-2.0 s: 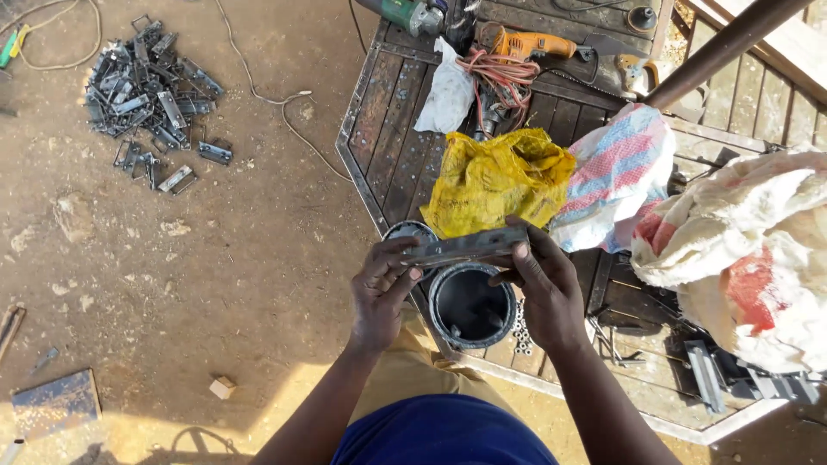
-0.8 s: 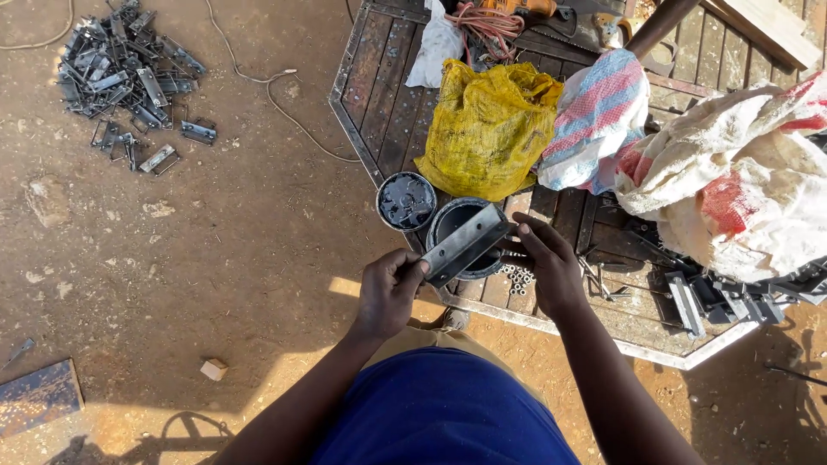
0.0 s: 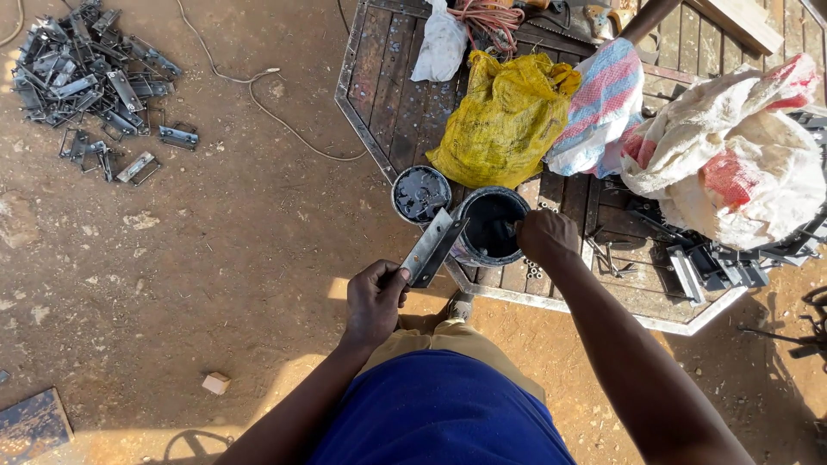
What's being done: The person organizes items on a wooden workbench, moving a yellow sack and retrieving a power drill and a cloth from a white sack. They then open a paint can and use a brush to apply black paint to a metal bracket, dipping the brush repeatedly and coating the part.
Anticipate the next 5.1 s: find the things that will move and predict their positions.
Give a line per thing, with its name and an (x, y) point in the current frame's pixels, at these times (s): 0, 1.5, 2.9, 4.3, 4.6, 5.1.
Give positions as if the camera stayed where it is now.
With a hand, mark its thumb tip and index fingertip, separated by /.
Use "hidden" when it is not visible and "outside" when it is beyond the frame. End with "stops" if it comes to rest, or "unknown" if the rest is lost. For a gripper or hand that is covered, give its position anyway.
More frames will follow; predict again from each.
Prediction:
metal angle bracket: (433, 248) (431, 249) (463, 239) (482, 209) stops
paintbrush: (507, 230) (527, 215) (538, 213) (513, 204) (548, 191) (544, 180)
left hand: (403, 271)/(408, 276) (406, 272)/(413, 279) (437, 258)/(441, 267) (453, 230)/(453, 232) stops
right hand: (520, 227)/(532, 236) (523, 214)/(534, 212) (536, 208)/(542, 207) (539, 181)/(529, 193) (576, 170)/(566, 182) (571, 159)/(561, 171)

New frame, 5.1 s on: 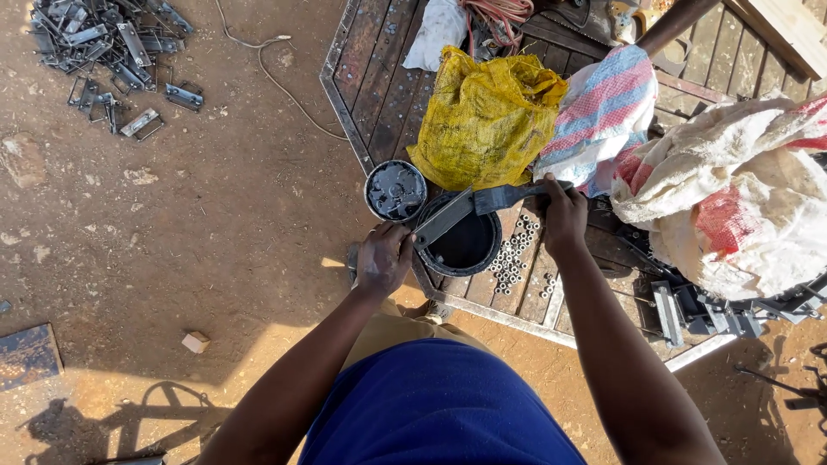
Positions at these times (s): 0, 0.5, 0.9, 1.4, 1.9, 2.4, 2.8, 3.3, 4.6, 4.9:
metal angle bracket: (443, 218) (442, 220) (445, 219) (445, 219) (403, 201) (403, 211) (404, 209) (410, 215) (430, 228) (431, 239)
paintbrush: (514, 195) (490, 200) (479, 218) (511, 212) (473, 228) (452, 231) (456, 230) (463, 216) (502, 228) (497, 228)
left hand: (412, 237)/(409, 238) (411, 237)/(410, 235) (412, 236)/(411, 235) (412, 237)/(411, 238) (375, 228)/(378, 232) (376, 241)/(380, 244) (378, 237)/(380, 242) (384, 242)/(386, 247) (404, 249)/(406, 252) (402, 249)/(404, 253)
right hand: (546, 177)/(534, 187) (517, 178)/(506, 190) (506, 191)/(498, 203) (543, 192)/(533, 204) (476, 224)/(481, 229) (450, 229)/(457, 225) (455, 228)/(463, 228) (462, 227)/(469, 225) (530, 218)/(527, 225) (537, 224)/(528, 226)

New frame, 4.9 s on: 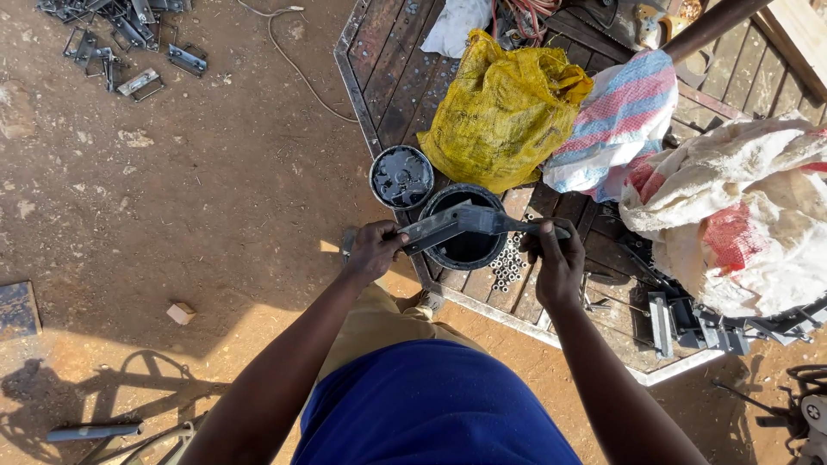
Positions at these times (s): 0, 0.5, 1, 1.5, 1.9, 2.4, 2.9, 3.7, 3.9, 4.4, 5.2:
metal angle bracket: (435, 229) (443, 231) (441, 230) (442, 229) (441, 227) (445, 228) (444, 228) (439, 229) (437, 228) (439, 212) (439, 207)
paintbrush: (507, 223) (467, 216) (489, 221) (518, 221) (522, 215) (533, 215) (544, 216) (500, 216) (463, 223) (513, 221) (465, 219)
left hand: (405, 237)/(406, 241) (409, 226)/(407, 228) (407, 226)/(405, 226) (407, 226)/(406, 227) (404, 226)/(404, 226) (404, 228)/(404, 229) (403, 228)/(404, 230) (405, 232)/(403, 235) (406, 235)/(402, 234) (403, 233)/(405, 233) (402, 220)/(394, 223)
right hand: (548, 222)/(538, 224) (499, 209)/(490, 210) (524, 216)/(516, 219) (548, 215)/(540, 220) (548, 213)/(543, 214) (560, 210)/(553, 215) (569, 211)/(564, 214) (527, 209)/(521, 212) (493, 210)/(488, 213) (542, 224)/(538, 224) (464, 228)/(467, 225)

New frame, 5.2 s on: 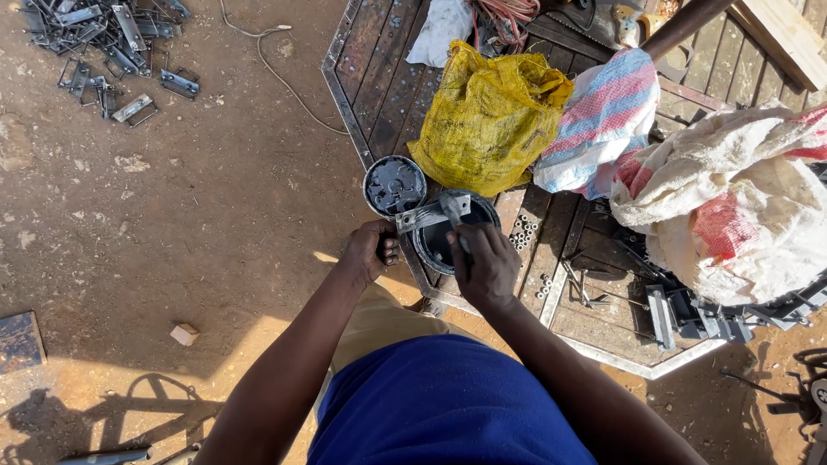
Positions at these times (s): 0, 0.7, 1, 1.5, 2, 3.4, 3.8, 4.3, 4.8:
paintbrush: (456, 225) (454, 218) (459, 203) (523, 207) (533, 208) (464, 215) (495, 213) (521, 221) (495, 212)
right hand: (456, 233)/(459, 231) (482, 207)/(475, 213) (485, 194)/(480, 202) (549, 200)/(544, 211) (560, 204)/(555, 214) (496, 206)/(489, 214) (523, 205)/(517, 215) (546, 218)/(543, 229) (519, 206)/(515, 211)

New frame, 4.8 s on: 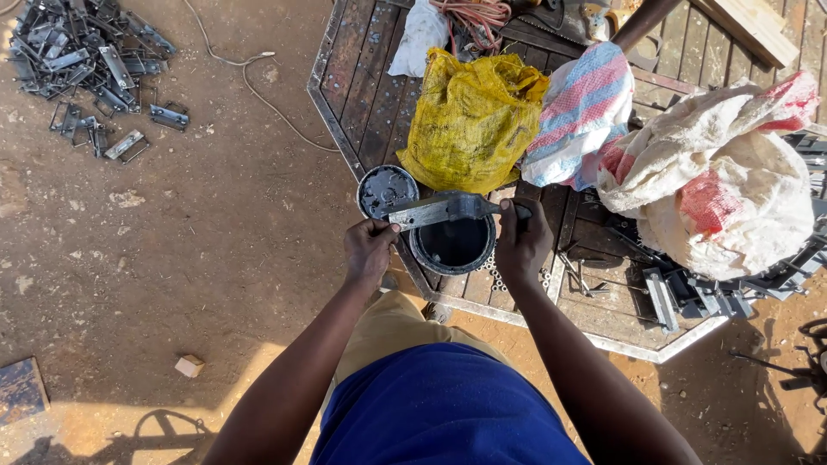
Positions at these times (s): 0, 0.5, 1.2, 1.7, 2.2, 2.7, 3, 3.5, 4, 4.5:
metal angle bracket: (426, 213) (425, 208) (424, 206) (427, 206) (423, 201) (438, 195) (438, 200) (431, 204) (444, 203) (439, 196)
paintbrush: (487, 208) (418, 229) (449, 215) (444, 217) (500, 211) (497, 206) (487, 214) (495, 179) (499, 208) (483, 213)
left hand: (399, 223)/(396, 227) (395, 214)/(394, 220) (395, 218)/(393, 222) (396, 217)/(393, 221) (397, 211)/(394, 213) (402, 202)/(401, 208) (405, 204)/(402, 211) (413, 216)/(411, 219) (408, 202)/(411, 208) (408, 199)/(408, 201)
right hand: (510, 199)/(507, 205) (426, 238)/(426, 236) (489, 210)/(483, 217) (479, 209)/(475, 215) (544, 207)/(535, 218) (533, 200)/(525, 212) (535, 193)/(523, 203) (525, 147)/(519, 160) (544, 201)/(531, 209) (532, 210)/(516, 216)

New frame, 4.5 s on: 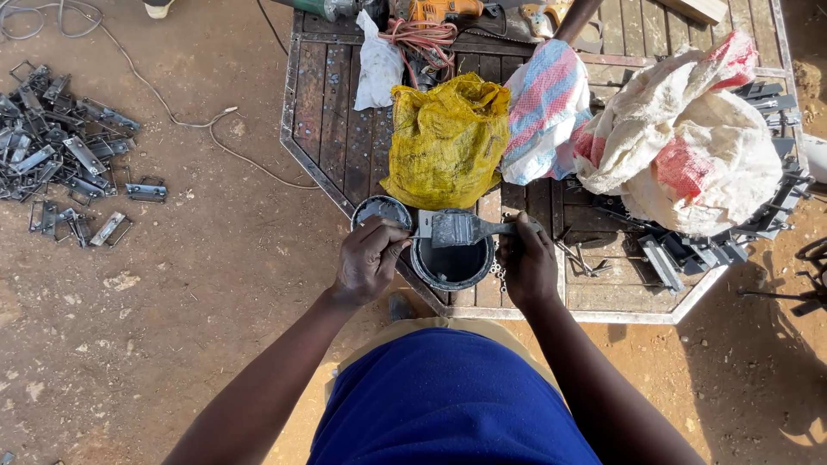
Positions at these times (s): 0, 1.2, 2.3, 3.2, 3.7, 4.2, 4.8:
paintbrush: (479, 229) (485, 220) (528, 212) (532, 220) (512, 217) (444, 223) (501, 206)
left hand: (409, 236)/(409, 238) (413, 226)/(415, 229) (421, 222)/(425, 224) (412, 255)/(427, 251) (412, 247)/(414, 238) (393, 242)/(377, 224) (389, 241)/(380, 222)
right hand: (524, 216)/(511, 224) (503, 212)/(501, 215) (568, 217)/(557, 223) (571, 224)/(561, 229) (552, 216)/(541, 220) (478, 208)/(471, 211) (527, 198)/(525, 206)

